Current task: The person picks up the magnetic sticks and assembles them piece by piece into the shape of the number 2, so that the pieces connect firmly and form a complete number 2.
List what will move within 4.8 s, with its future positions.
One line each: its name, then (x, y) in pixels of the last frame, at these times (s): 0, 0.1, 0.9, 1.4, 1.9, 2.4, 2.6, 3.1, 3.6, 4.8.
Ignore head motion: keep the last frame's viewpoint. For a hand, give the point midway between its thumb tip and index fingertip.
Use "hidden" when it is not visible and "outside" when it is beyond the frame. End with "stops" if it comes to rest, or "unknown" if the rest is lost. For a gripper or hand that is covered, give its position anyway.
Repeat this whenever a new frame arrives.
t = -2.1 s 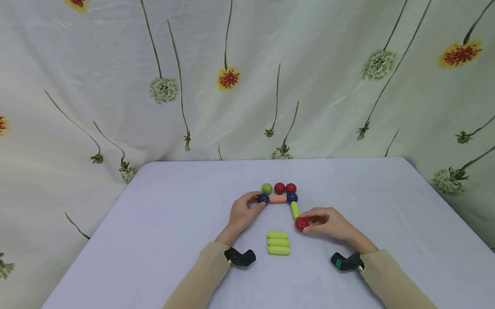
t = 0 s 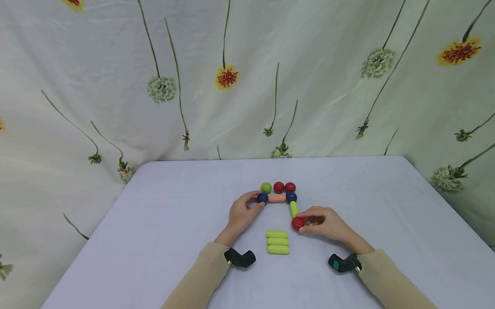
left hand: (253, 197) (252, 197) (246, 194) (251, 196) (256, 204) (261, 222) (262, 225) (264, 230) (266, 230) (265, 225)

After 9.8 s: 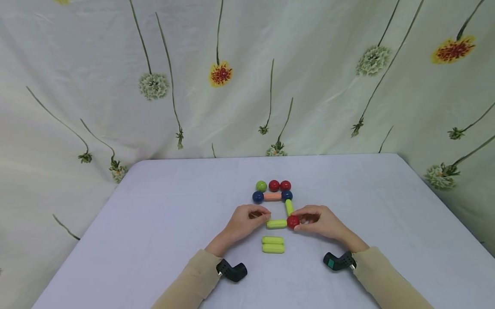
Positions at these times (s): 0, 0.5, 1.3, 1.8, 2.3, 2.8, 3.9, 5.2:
green magnetic ball: (261, 185) (261, 185) (262, 186) (260, 186) (260, 185) (258, 183) (259, 202) (257, 212)
left hand: (260, 214) (253, 190) (255, 182) (252, 182) (251, 181) (249, 178) (248, 199) (248, 206)

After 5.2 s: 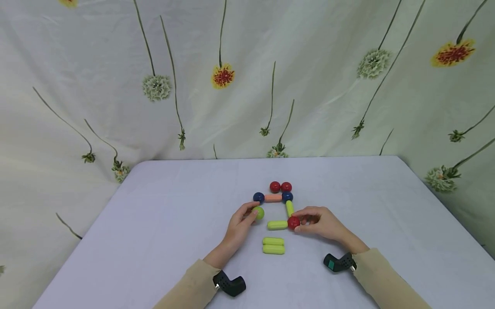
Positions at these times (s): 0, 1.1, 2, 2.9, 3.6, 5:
green magnetic ball: (258, 213) (258, 215) (261, 220) (261, 222) stops
left hand: (249, 206) (248, 209) (251, 214) (252, 217) stops

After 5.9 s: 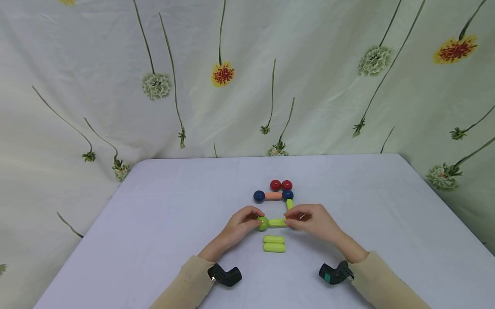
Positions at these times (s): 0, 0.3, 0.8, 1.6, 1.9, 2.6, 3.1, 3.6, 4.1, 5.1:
right hand: (275, 219) (269, 228) (264, 235) (262, 243) (261, 242) (260, 239) (261, 237) stops

